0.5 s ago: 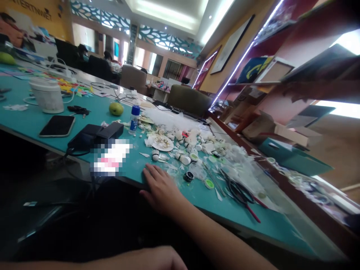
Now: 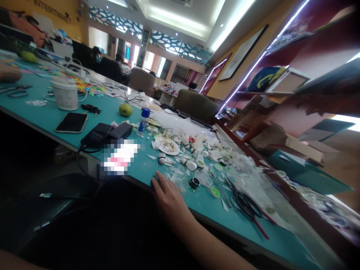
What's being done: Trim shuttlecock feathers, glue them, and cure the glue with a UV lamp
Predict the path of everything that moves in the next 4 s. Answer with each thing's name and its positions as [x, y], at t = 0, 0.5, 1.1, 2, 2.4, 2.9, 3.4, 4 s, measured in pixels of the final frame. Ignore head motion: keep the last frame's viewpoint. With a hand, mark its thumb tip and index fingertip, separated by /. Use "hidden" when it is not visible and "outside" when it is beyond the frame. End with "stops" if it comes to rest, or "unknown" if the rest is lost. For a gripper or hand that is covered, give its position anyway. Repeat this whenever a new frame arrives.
white trimmed feather piece: hidden [183, 253] [177, 202] [172, 207] [175, 208] [177, 216] [177, 225] [179, 230]
thin gold wire: hidden hidden hidden [184, 220] [180, 218] [183, 214] [186, 210] [181, 220]
right hand: [156, 192]/[150, 180] [164, 193]/[154, 187] [201, 225]/[196, 216] [193, 234]/[192, 231] [185, 227]/[187, 227] [184, 238]/[179, 232] [198, 233]/[191, 231] [185, 236]/[183, 239]

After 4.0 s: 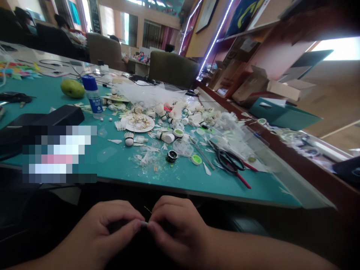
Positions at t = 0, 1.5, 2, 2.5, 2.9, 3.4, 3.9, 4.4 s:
white trimmed feather piece: [144, 224] [139, 217] [142, 215] [138, 227] [138, 208] [135, 213] [133, 207] [133, 205]
thin gold wire: [147, 209] [146, 209] [149, 207] [144, 211] [146, 196] [141, 202] hidden hidden
left hand: [145, 219]/[147, 235] [136, 219]/[145, 221] [132, 223]/[145, 203] [141, 227]/[141, 239] [143, 207]/[146, 209] [148, 212]/[147, 223] [143, 204]/[142, 213] [143, 202]/[144, 210]
right hand: [150, 229]/[149, 233] [145, 219]/[152, 226] [148, 212]/[153, 223] [144, 222]/[146, 230] [146, 212]/[144, 209] [144, 220]/[144, 213] [143, 224]/[143, 219] [142, 227]/[140, 223]

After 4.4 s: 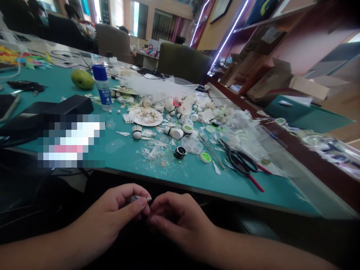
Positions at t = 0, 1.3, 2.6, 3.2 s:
white trimmed feather piece: [141, 199] [141, 193] [145, 201] [150, 209]
left hand: [152, 196]/[152, 204] [146, 188]/[146, 197] [154, 202]/[154, 214] [159, 209]/[162, 211]
right hand: [150, 221]/[148, 216] [155, 220]/[148, 214] [156, 223]/[157, 222] [154, 222]/[162, 218]

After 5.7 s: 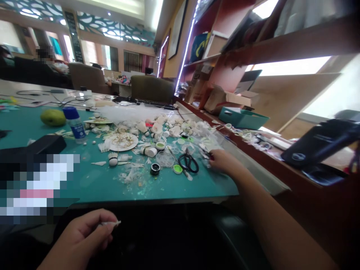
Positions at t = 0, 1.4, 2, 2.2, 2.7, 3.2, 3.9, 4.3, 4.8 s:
red-handled pliers: [208, 155] [125, 207] [124, 209] [124, 204] [125, 200] [134, 203] [131, 206] stops
white trimmed feather piece: [111, 224] [105, 184] [103, 181] stops
left hand: [117, 219]/[116, 225] [105, 187]/[112, 184] [105, 241]/[133, 225] [107, 243]/[136, 228] [118, 242]/[134, 237] [108, 218]/[116, 234] [110, 220]/[116, 236] [107, 222]/[108, 241] [105, 222]/[112, 238]
right hand: [207, 159]/[210, 158] [115, 252]/[128, 224] [114, 255]/[129, 224] [112, 257]/[129, 223] [116, 250]/[128, 219] [147, 196]/[138, 192] [146, 199]/[140, 199] [145, 206]/[144, 207] [145, 208]/[143, 209]

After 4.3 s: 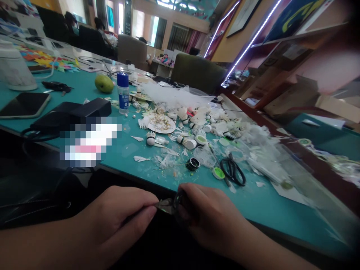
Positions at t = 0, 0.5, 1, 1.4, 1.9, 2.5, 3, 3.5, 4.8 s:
thin gold wire: [157, 205] [156, 204] [156, 202] [155, 202] [155, 202] [156, 198] [155, 202] [156, 200] [154, 212]
left hand: [151, 210]/[150, 230] [150, 209]/[154, 229] [148, 207]/[157, 213] [145, 224]/[156, 196] [141, 221]/[156, 195] [142, 210]/[159, 196] [142, 205]/[156, 198] [144, 204]/[159, 205] [149, 213]/[148, 225]
right hand: [184, 204]/[183, 205] [182, 205]/[181, 206] [181, 206]/[178, 204] [180, 205]/[176, 203] [181, 208]/[177, 207] [184, 207]/[182, 209] [188, 214]/[182, 209] [189, 206]/[183, 203] [191, 202]/[182, 200]

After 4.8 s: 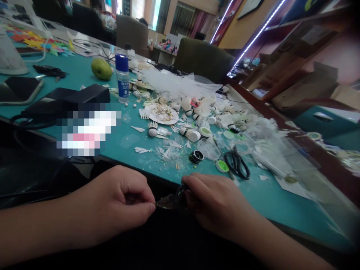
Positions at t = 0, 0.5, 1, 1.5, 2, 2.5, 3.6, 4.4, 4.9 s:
thin gold wire: [156, 205] [157, 213] [156, 208] [155, 203] [154, 204] [154, 204] [152, 211] [156, 202] [156, 204]
left hand: [151, 206]/[151, 218] [149, 213]/[152, 227] [149, 207]/[151, 222] [147, 204]/[151, 222] [147, 204]/[150, 225] [154, 207]/[146, 220] [152, 215]/[146, 218] [160, 203]/[154, 213] [160, 208]/[151, 220]
right hand: [195, 195]/[186, 193] [196, 204]/[192, 205] [194, 202]/[189, 202] [194, 207]/[189, 204] [194, 209]/[191, 206] [193, 201]/[188, 201] [192, 200]/[186, 202] [197, 202]/[193, 203] [198, 201]/[194, 203]

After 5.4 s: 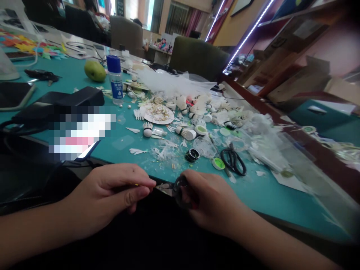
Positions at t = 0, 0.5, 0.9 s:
red-handled pliers: [178, 190] [176, 197] [178, 200]
thin gold wire: [138, 184] [146, 197] [140, 194]
left hand: [149, 189]/[158, 188] [149, 197]/[158, 201] [144, 198]/[158, 194]
right hand: [191, 197]/[192, 197] [191, 207]/[186, 205] [192, 215]/[190, 213]

